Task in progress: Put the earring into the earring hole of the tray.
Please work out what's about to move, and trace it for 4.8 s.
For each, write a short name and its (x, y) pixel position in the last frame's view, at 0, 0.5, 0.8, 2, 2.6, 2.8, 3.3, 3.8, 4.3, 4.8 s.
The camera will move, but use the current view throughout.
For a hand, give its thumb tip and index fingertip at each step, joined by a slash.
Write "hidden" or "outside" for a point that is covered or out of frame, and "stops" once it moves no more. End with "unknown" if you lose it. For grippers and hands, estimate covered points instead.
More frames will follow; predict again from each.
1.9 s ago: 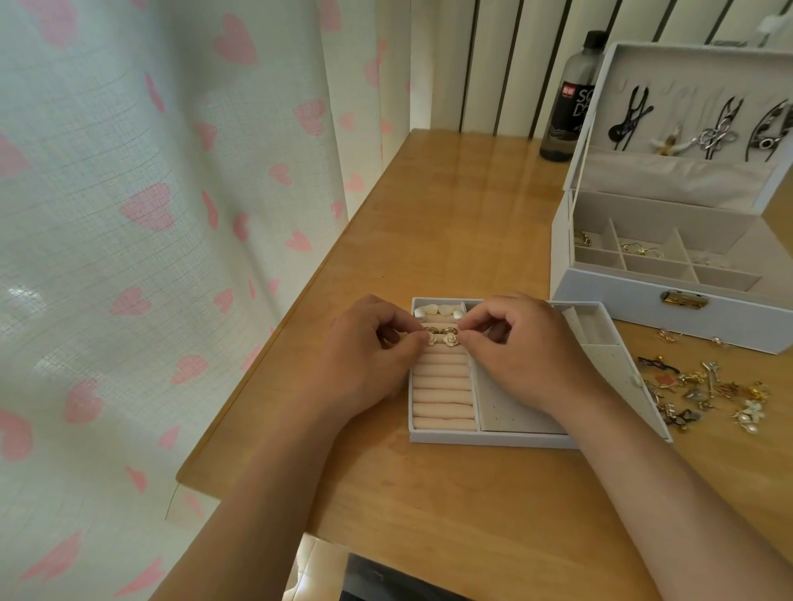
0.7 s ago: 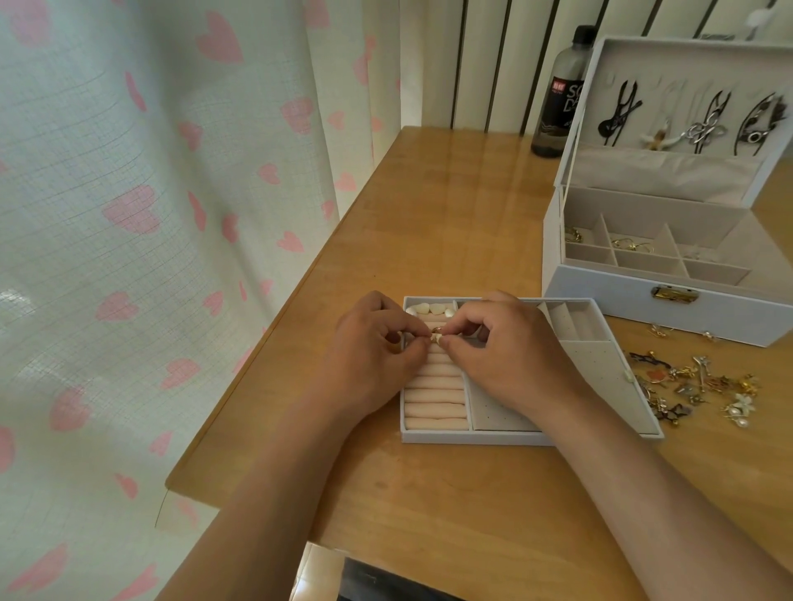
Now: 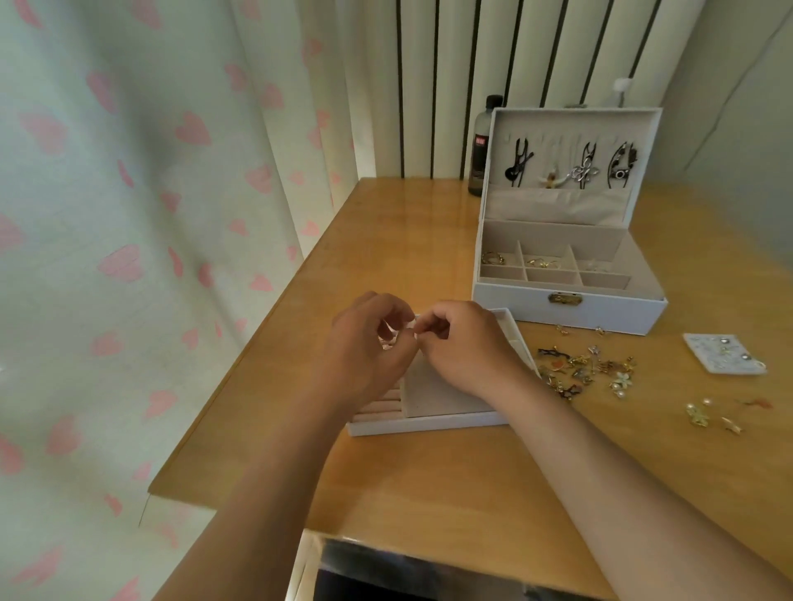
black cat earring: (554, 353) (554, 353) (554, 353) (554, 353) (557, 356) (565, 336) (579, 307) (574, 311) (569, 307) (565, 311)
black cat earring: (569, 392) (569, 392) (569, 392) (569, 392) (595, 376) (598, 361) (604, 333) (609, 327) (603, 325) (600, 321)
left hand: (409, 332)/(412, 325) (524, 338)/(537, 334) (541, 340)/(546, 340) (544, 349)/(548, 347) (553, 357)/(553, 355) (555, 339)/(557, 338) (582, 327)/(569, 319) (561, 323)/(583, 313) (575, 314)/(574, 316) (570, 308)/(575, 311)
right hand: (424, 331)/(410, 334) (607, 340)/(590, 339) (592, 341)/(578, 340) (589, 376)/(580, 374) (602, 360)/(602, 366) (606, 344)/(603, 344) (611, 334)/(601, 316) (614, 318)/(594, 305) (604, 328)/(597, 304) (612, 316)/(593, 306)

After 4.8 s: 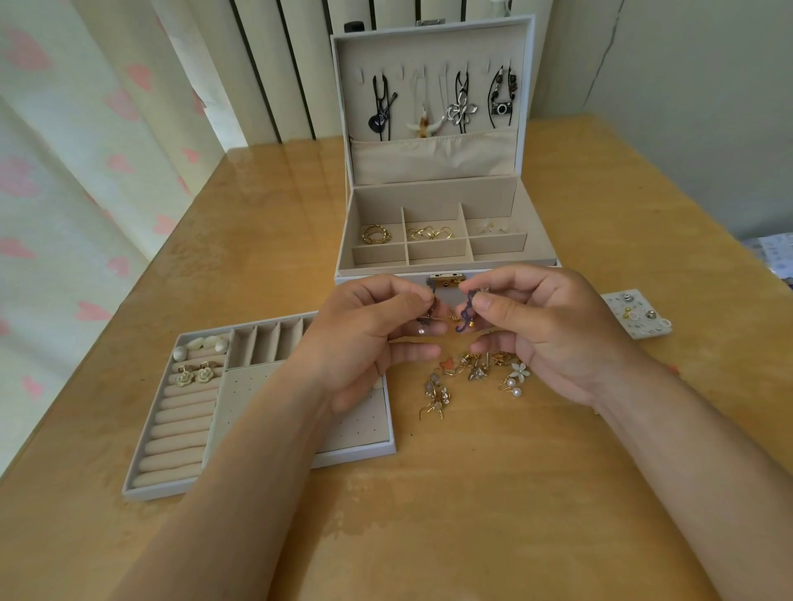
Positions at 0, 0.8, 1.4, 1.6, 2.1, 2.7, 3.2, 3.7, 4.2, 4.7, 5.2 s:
black cat earring: (429, 304) (416, 294) (292, 308) (254, 325) (221, 315) (237, 334) (240, 350) stops
black cat earring: (467, 312) (459, 320) (378, 335) (298, 328) (243, 344) (231, 350) (241, 352) stops
left hand: (432, 300)/(437, 304) (428, 304)/(425, 308) (290, 302)/(282, 309) (251, 319)/(245, 310) (213, 303)/(208, 297) (222, 314)/(222, 309) (182, 297)/(193, 290) (180, 297)/(194, 289) (181, 298)/(194, 290) (178, 295)/(193, 289) (184, 298)/(199, 292)
right hand: (477, 305)/(460, 292) (466, 315)/(470, 307) (383, 323)/(383, 320) (305, 313)/(302, 317) (238, 325)/(244, 326) (227, 326)/(236, 319) (266, 325)/(259, 326) (258, 322)/(232, 328) (260, 321)/(236, 330) (255, 327)/(227, 331) (259, 331)/(232, 334)

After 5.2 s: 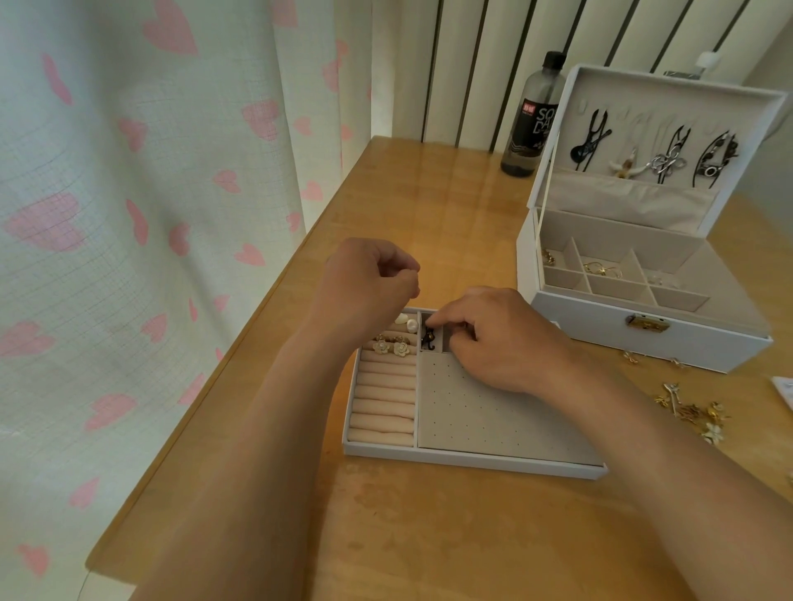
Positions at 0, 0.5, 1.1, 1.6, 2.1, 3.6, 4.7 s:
gold hook earring with crystal: (632, 430) (632, 430) (632, 430) (641, 433) (692, 386) (708, 379) (744, 385)
gold hook earring with crystal: (646, 447) (646, 447) (646, 447) (656, 449) (703, 405) (704, 384) (736, 398)
left hand: (404, 272)/(419, 270) (520, 295)/(531, 299) (626, 384)/(647, 393) (634, 417)/(649, 411) (668, 371)/(681, 365) (657, 381)/(697, 361) (739, 369)/(718, 369)
right hand: (456, 321)/(420, 316) (613, 320)/(578, 316) (723, 375)/(698, 368) (684, 389)/(664, 383) (693, 403)/(679, 387) (716, 376)/(733, 366) (741, 370)/(763, 357)

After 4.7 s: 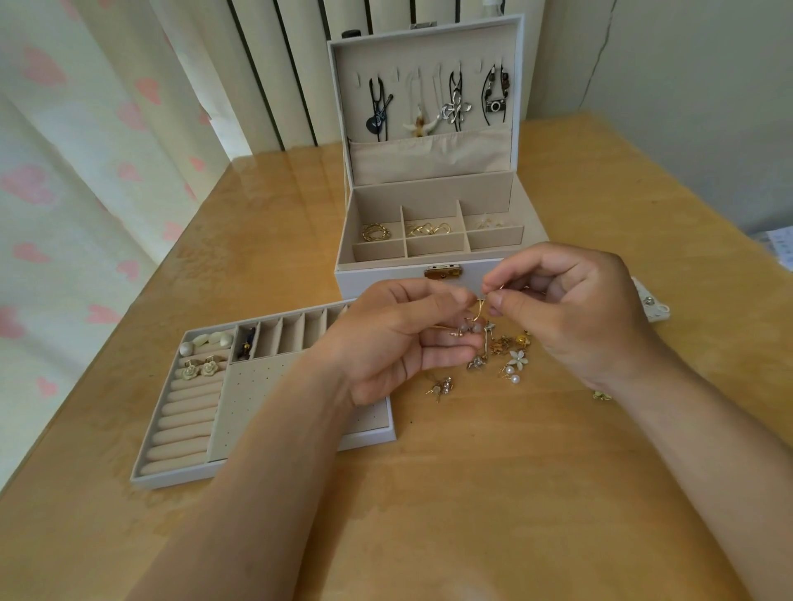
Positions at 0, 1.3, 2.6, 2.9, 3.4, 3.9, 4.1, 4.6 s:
gold hook earring with crystal: (478, 312) (475, 312) (429, 302) (311, 311) (267, 329) (263, 341) stops
left hand: (469, 299)/(481, 300) (473, 334)/(474, 317) (415, 301)/(424, 286) (251, 273)/(265, 261) (198, 293)/(217, 286) (215, 312)/(234, 306) (229, 325)/(246, 324) (261, 329)/(259, 338)
right hand: (489, 297)/(490, 280) (484, 299)/(480, 301) (450, 303)/(445, 305) (331, 305)/(322, 310) (290, 313)/(286, 330) (290, 325)/(258, 326) (308, 315)/(265, 321) (304, 315)/(267, 315)

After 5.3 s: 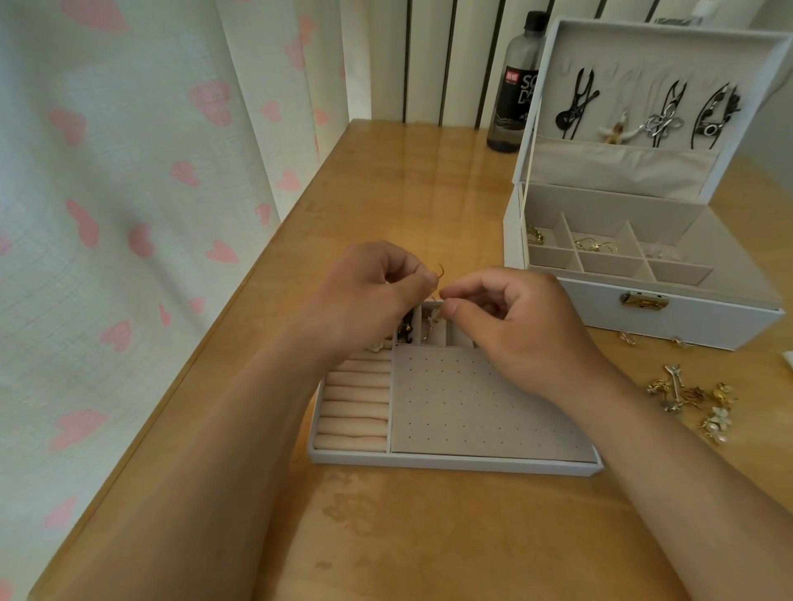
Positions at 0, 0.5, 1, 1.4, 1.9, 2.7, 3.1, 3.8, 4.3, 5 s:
gold hook earring with crystal: (437, 280) (443, 289) (428, 317) stops
left hand: (430, 272)/(419, 294) (408, 257)/(406, 273) (401, 264)/(398, 279) (400, 266)/(399, 281) (402, 269)/(401, 282) (631, 352)/(647, 353) (649, 387)/(640, 379) (637, 391)/(645, 395) (640, 400)/(648, 395) (628, 402)/(645, 400)
right hand: (447, 301)/(438, 296) (438, 305)/(436, 304) (431, 311)/(428, 327) (450, 312)/(425, 316) (478, 294)/(446, 303) (713, 332)/(686, 326) (713, 356)/(684, 346) (666, 386)/(654, 388) (706, 359)/(701, 359) (677, 384)/(650, 382)

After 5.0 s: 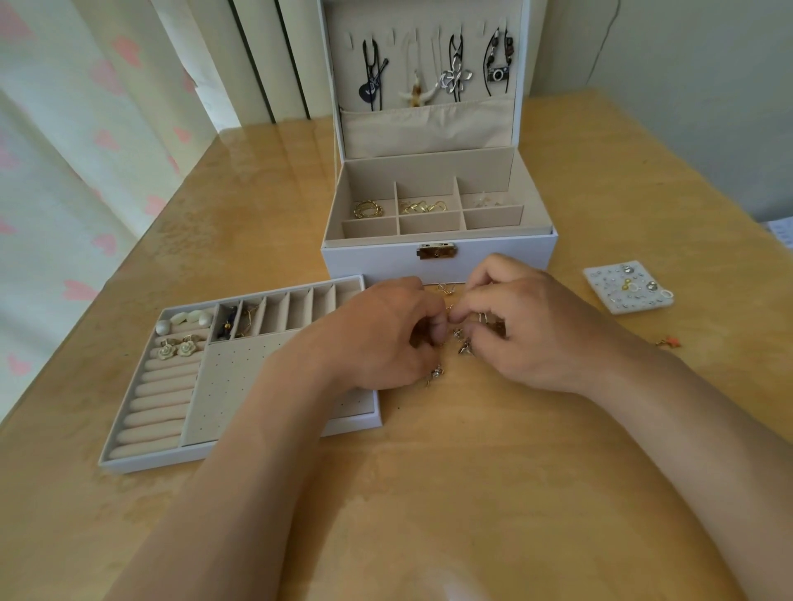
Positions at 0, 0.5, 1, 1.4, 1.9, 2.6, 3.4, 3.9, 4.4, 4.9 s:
orange star earring: hidden hidden hidden (454, 287) (464, 292) (519, 300) (598, 312) (593, 329) (583, 339) (483, 348)
orange star earring: (669, 342) (669, 342) (669, 342) (669, 342) (669, 342) (669, 342) (661, 361) (656, 373) (695, 361) (539, 354)
left hand: (430, 349)/(443, 343) (435, 341)/(441, 342) (434, 320)/(433, 325) (445, 287)/(453, 277) (453, 297)/(472, 290) (487, 310)/(505, 312) (586, 286)/(618, 295) (566, 294)/(611, 296) (575, 332)/(598, 311) (485, 348)/(524, 309)
right hand: (468, 322)/(451, 326) (498, 323)/(505, 333) (505, 302)/(511, 312) (475, 314)/(458, 306) (484, 294)/(478, 293) (603, 274)/(587, 273) (656, 349)/(656, 362) (659, 355)/(647, 364) (666, 328)/(685, 308) (540, 314)/(560, 276)

